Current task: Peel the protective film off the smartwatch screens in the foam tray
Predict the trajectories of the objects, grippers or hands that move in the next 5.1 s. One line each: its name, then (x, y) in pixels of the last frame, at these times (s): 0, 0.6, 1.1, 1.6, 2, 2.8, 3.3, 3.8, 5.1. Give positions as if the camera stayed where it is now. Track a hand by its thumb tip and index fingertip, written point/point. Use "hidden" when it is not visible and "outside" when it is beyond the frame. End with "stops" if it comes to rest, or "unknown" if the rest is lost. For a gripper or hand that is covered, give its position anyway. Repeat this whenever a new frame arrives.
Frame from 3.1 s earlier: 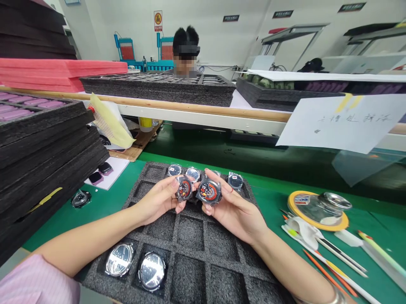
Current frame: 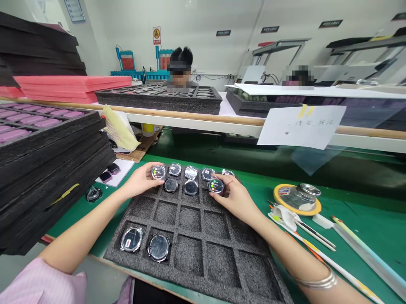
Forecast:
round dark smartwatch: (158, 172) (156, 180) stops
round black smartwatch: (216, 185) (211, 193) stops
round silver smartwatch: (132, 239) (132, 239) (141, 236) (189, 193) (178, 189) (178, 189) (180, 189) (184, 191) (184, 191)
round black smartwatch: (159, 247) (158, 246) (177, 224) (208, 190) (212, 189) (203, 192) (208, 190) stops
left hand: (166, 180)/(165, 166) (147, 218)/(145, 216) (143, 238)/(144, 232) (202, 204)/(190, 197) (194, 182)/(182, 187) (177, 166)/(189, 187) (195, 194)/(192, 188) (192, 188)/(196, 184) (193, 188)/(196, 186)
right hand: (210, 191)/(209, 176) (157, 256)/(161, 242) (174, 230)/(173, 222) (206, 185)/(209, 190) (202, 185)/(201, 185) (208, 184)/(194, 176) (206, 186)/(199, 178) (204, 188)/(198, 181) (202, 188)/(197, 182)

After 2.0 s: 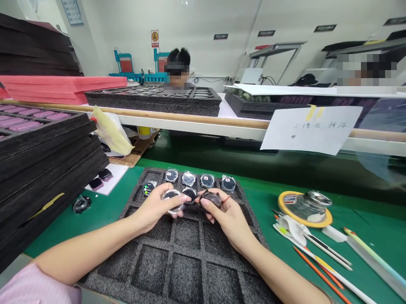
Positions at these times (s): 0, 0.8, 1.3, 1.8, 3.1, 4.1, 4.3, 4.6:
round silver smartwatch: (173, 201) (173, 201) (176, 201) (180, 202) (180, 203) (182, 195) stops
round black smartwatch: (211, 201) (201, 204) (207, 202) (206, 203) (205, 205) (205, 196) stops
left hand: (190, 195)/(177, 198) (171, 175)/(186, 198) (192, 207)/(189, 199) (189, 200)/(193, 193) (189, 200)/(193, 196) (180, 185)/(190, 186) (179, 185)/(190, 183) (185, 193)/(191, 185)
right hand: (200, 197)/(199, 195) (206, 196)/(191, 184) (204, 198)/(196, 187) (201, 200)/(195, 191) (200, 201)/(194, 192) (210, 199)/(201, 178) (207, 205)/(201, 178) (201, 205)/(199, 182)

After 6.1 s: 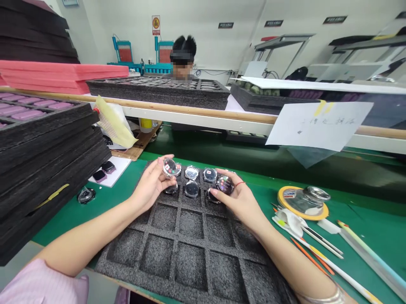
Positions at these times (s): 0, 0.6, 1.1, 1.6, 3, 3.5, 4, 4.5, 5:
round black smartwatch: (213, 196) (203, 193) (195, 191) (203, 206) (209, 210) (204, 209) stops
round silver smartwatch: (170, 167) (155, 161) (161, 178) (188, 204) (193, 206) (188, 206) (186, 209) (186, 208) (190, 213)
round black smartwatch: (224, 185) (201, 190) (201, 195) (212, 209) (217, 212) (212, 210) stops
round black smartwatch: (192, 189) (192, 189) (189, 187) (196, 203) (201, 212) (196, 211) (195, 211) (196, 211) (200, 211)
left hand: (164, 155)/(173, 157) (146, 147)/(163, 153) (161, 162)/(170, 176) (194, 180)/(205, 189) (215, 228)/(217, 203) (216, 229)/(211, 197) (208, 221)/(210, 194) (211, 231)/(210, 194) (210, 228)/(212, 198)
right hand: (213, 187)/(215, 174) (203, 196)/(195, 179) (195, 197)/(188, 175) (189, 210)/(194, 175) (190, 218)/(205, 174) (190, 229)/(201, 178) (190, 224)/(191, 186) (190, 225)/(192, 182) (198, 216)/(188, 180)

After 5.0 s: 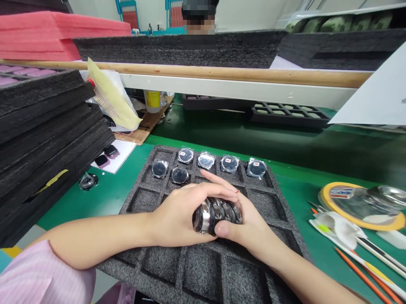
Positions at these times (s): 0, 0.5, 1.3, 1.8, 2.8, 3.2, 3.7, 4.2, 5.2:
round silver smartwatch: (203, 217) (207, 212) (208, 206) (207, 205) (206, 205) (207, 205) (198, 206) (198, 209) (201, 208)
round black smartwatch: (235, 213) (240, 218) (245, 219) (243, 217) (243, 217) (243, 218) (235, 220) (237, 223) (247, 225)
left hand: (231, 239)/(237, 200) (227, 236)/(237, 179) (241, 248)/(235, 214) (241, 247)/(237, 210) (238, 243)/(228, 210) (237, 241)/(228, 214) (243, 232)/(234, 199) (235, 233)/(226, 196) (245, 233)/(230, 189)
right hand: (216, 228)/(200, 170) (199, 224)/(218, 160) (202, 228)/(219, 170) (203, 226)/(226, 162) (200, 227)/(234, 161) (201, 223)/(234, 161) (201, 217)/(225, 168) (200, 223)/(227, 166) (206, 228)/(232, 166)

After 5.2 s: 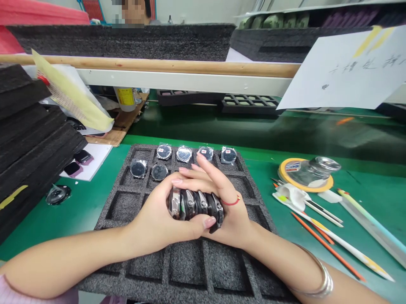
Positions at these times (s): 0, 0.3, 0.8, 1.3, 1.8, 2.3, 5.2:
round black smartwatch: (202, 204) (202, 203) (199, 199) (194, 192) (193, 193) (191, 194) (144, 211)
round silver smartwatch: (175, 203) (176, 202) (174, 199) (168, 193) (166, 196) (168, 195) (127, 206)
round black smartwatch: (216, 211) (216, 211) (213, 207) (213, 197) (214, 203) (212, 206) (152, 214)
round black smartwatch: (189, 204) (189, 203) (188, 199) (182, 193) (179, 195) (180, 194) (136, 209)
left hand: (216, 219)/(202, 180) (216, 218)/(201, 181) (212, 211)/(201, 186) (217, 211)/(194, 170) (216, 211)/(194, 168) (213, 215)/(198, 171) (139, 257)/(155, 194)
right hand: (181, 221)/(194, 158) (181, 222)/(188, 163) (177, 218)/(180, 173) (181, 205)/(196, 143) (183, 206)/(200, 140) (183, 210)/(200, 143) (86, 118)/(91, 114)

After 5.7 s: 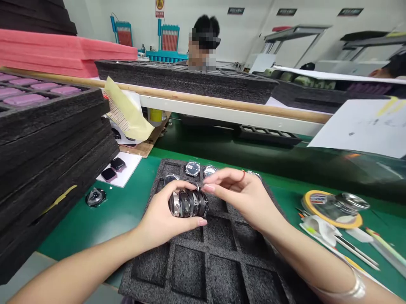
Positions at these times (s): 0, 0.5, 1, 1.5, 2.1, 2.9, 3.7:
round black smartwatch: (194, 203) (190, 202) (189, 203) (190, 202) (194, 205) (137, 201) (253, 232)
round silver smartwatch: (175, 204) (175, 201) (176, 202) (174, 204) (176, 205) (127, 205) (225, 235)
round black smartwatch: (203, 205) (197, 202) (196, 202) (199, 200) (209, 206) (141, 206) (149, 219)
round black smartwatch: (185, 204) (183, 202) (183, 203) (183, 203) (185, 205) (132, 203) (239, 233)
left hand: (208, 220)/(194, 190) (205, 217)/(193, 191) (203, 217)/(190, 192) (201, 216)/(189, 189) (207, 222)/(194, 194) (144, 211)/(138, 191) (252, 247)/(267, 211)
right hand: (203, 187)/(204, 183) (201, 200)/(200, 204) (197, 202)/(199, 204) (194, 200)/(209, 220) (209, 195)/(217, 230) (212, 206)/(204, 227) (277, 196)/(221, 184)

